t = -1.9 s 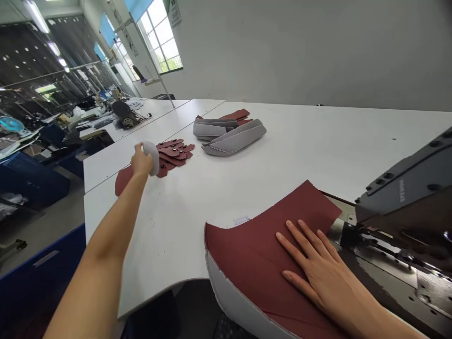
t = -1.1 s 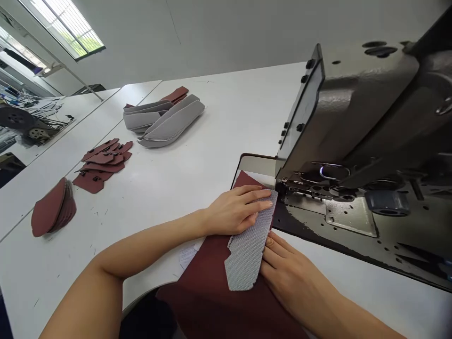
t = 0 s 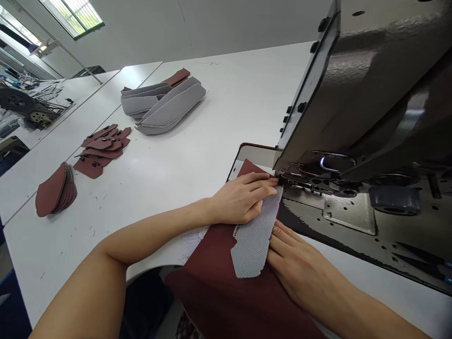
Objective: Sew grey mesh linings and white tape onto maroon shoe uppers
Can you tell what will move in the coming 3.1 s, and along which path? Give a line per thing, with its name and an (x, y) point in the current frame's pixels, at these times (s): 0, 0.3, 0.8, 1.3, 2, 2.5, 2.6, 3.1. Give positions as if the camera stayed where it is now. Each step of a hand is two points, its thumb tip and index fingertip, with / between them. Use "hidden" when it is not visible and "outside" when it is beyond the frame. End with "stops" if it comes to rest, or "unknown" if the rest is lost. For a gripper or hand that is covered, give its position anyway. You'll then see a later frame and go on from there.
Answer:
maroon shoe upper with grey mesh edge: (226, 281) (226, 284) (227, 273) (234, 251) (250, 230) (261, 217) (260, 218) (255, 212)
angular maroon piece with grey mesh backing: (255, 235) (252, 240) (270, 189) (271, 183) (273, 185) stops
left hand: (262, 198)/(277, 195) (276, 223)/(271, 203) (256, 212)/(265, 216) (262, 201)/(269, 209) (270, 194)/(271, 202) (270, 187)/(272, 195) (269, 191)/(266, 199) (271, 183)/(276, 187)
right hand: (274, 252)/(241, 241) (267, 294)/(242, 286) (265, 331)/(239, 291) (273, 312)/(247, 286) (289, 307)/(243, 281) (279, 276)/(234, 255) (278, 276)/(234, 253) (260, 258)/(229, 241)

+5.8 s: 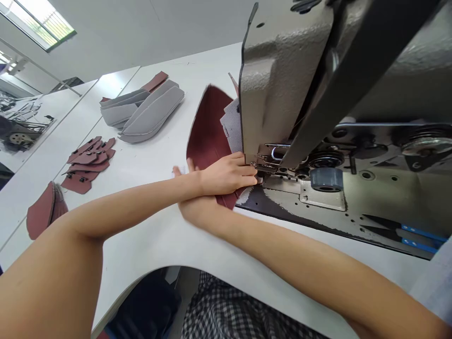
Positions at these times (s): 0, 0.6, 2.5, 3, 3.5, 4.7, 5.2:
maroon shoe upper with grey mesh edge: (213, 146) (212, 149) (192, 224) (188, 221) (193, 215) (227, 193) (223, 186)
angular maroon piece with grey mesh backing: (233, 127) (237, 133) (196, 164) (196, 161) (206, 169) (240, 151) hidden
oval maroon piece with grey mesh backing: (41, 210) (41, 210) (41, 210) (41, 210) (41, 210) (41, 210) (6, 223)
left hand: (251, 180)/(251, 185) (248, 191)/(256, 185) (209, 216)/(215, 184) (206, 208)/(213, 194) (204, 212)/(220, 186) (225, 187)/(235, 166) (33, 199)/(28, 197)
right hand: (178, 199)/(172, 182) (274, 191)/(261, 181) (251, 259)/(214, 258) (232, 236)/(202, 212) (242, 237)/(207, 215) (286, 221)/(247, 195) unknown

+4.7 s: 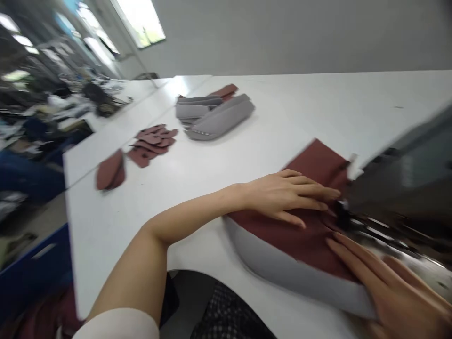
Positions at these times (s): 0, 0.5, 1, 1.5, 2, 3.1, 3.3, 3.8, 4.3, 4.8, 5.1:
maroon shoe upper with grey mesh edge: (297, 226) (295, 217) (293, 208) (291, 198) (288, 199) (293, 198) (292, 197) (294, 189) (297, 187) (299, 184) (303, 183)
oval maroon piece with grey mesh backing: (109, 170) (94, 170) (310, 265) (309, 310) (321, 280) (308, 301) (310, 308) (319, 281) (321, 278) (322, 277) (320, 271)
left hand: (304, 220)/(317, 201) (118, 159)/(114, 156) (251, 230)/(274, 214) (325, 241)/(329, 243) (329, 262)/(331, 242) (319, 250)/(326, 240) (321, 250)/(328, 239) (326, 242)/(333, 233) (328, 239)/(335, 229) (327, 238)/(330, 230) (337, 236)/(334, 226)

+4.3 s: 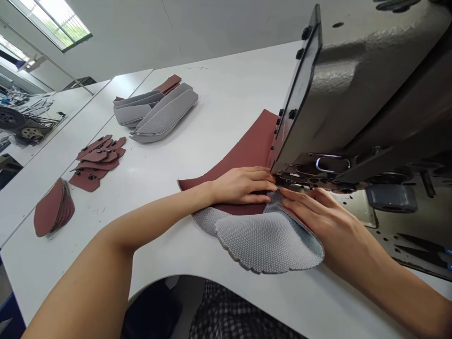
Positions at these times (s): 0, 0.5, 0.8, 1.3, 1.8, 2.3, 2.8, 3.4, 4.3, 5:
maroon shoe upper with grey mesh edge: (240, 165) (240, 162) (242, 160) (239, 175) (235, 176) (234, 164) (240, 147) (243, 138) (245, 134) (245, 130)
oval maroon piece with grey mesh backing: (270, 237) (269, 237) (268, 233) (274, 205) (275, 210) (261, 204) (252, 194) (243, 187) (241, 184) (239, 177)
left hand: (270, 202)/(277, 191) (270, 201)/(274, 193) (274, 198)/(274, 189) (245, 224)/(267, 230) (270, 231)/(292, 216) (260, 214)/(282, 203) (260, 205)/(279, 202) unknown
right hand: (301, 214)/(279, 207) (298, 214)/(278, 207) (298, 212)/(277, 204) (306, 237)/(295, 227) (304, 253)/(280, 242) (286, 251)/(268, 237) (247, 266)/(248, 225) (239, 247)/(246, 217) (313, 215)/(287, 213) (308, 209)/(283, 208)

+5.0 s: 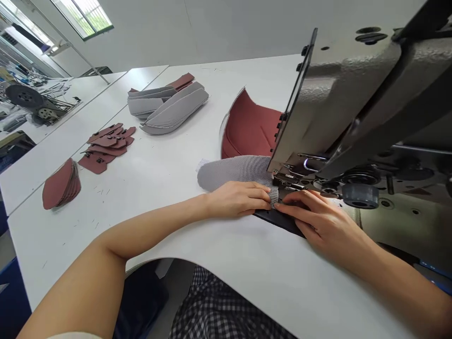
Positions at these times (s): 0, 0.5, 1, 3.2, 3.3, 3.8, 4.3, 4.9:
maroon shoe upper with grey mesh edge: (247, 130) (261, 114) (258, 110) (240, 150) stops
oval maroon piece with grey mesh backing: (237, 173) (242, 154) (241, 154) (224, 201) (224, 201) (224, 201) (224, 201) (227, 194)
white tape with blue stripes: hidden hidden hidden outside outside (301, 283) (307, 274) (288, 258)
left hand: (258, 206)/(268, 211) (261, 183)/(270, 188) (260, 183)/(268, 189) (295, 293)/outside (296, 287)/outside outside/(236, 325) (255, 319)/(270, 318) (250, 215)/(266, 198)
right hand: (297, 210)/(274, 207) (295, 204)/(277, 194) unknown

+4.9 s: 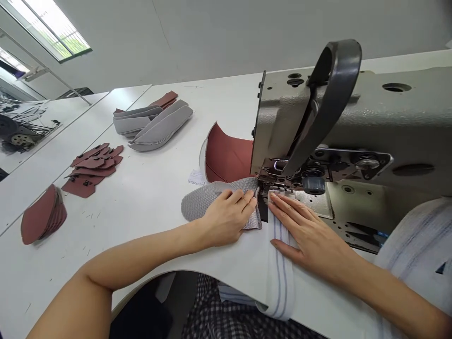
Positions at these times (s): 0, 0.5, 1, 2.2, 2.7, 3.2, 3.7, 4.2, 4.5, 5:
maroon shoe upper with grey mesh edge: (227, 157) (226, 157) (225, 155) (226, 155) (228, 150) stops
white tape with blue stripes: (280, 250) (260, 250) (261, 249) (254, 252) (254, 248) (256, 248) (274, 265) (278, 262) (293, 327) outside
blue-handled thread snips: (372, 236) (372, 236) (372, 236) (372, 236) (372, 236) (372, 236) (323, 220) (284, 208) (291, 201) (344, 218)
left hand: (243, 216)/(256, 199) (240, 201)/(254, 196) (246, 216)/(257, 210) (260, 227)/(257, 200) (263, 218)/(261, 194) (264, 223)/(266, 199) (287, 244)/(284, 244) (289, 239)/(293, 243) (313, 317)/(318, 317) (250, 216)/(249, 213)
right hand: (272, 235)/(267, 206) (255, 235)/(255, 203) (253, 233)/(261, 194) (272, 217)/(255, 204) (274, 210)/(258, 197) (290, 214)/(275, 198) unknown

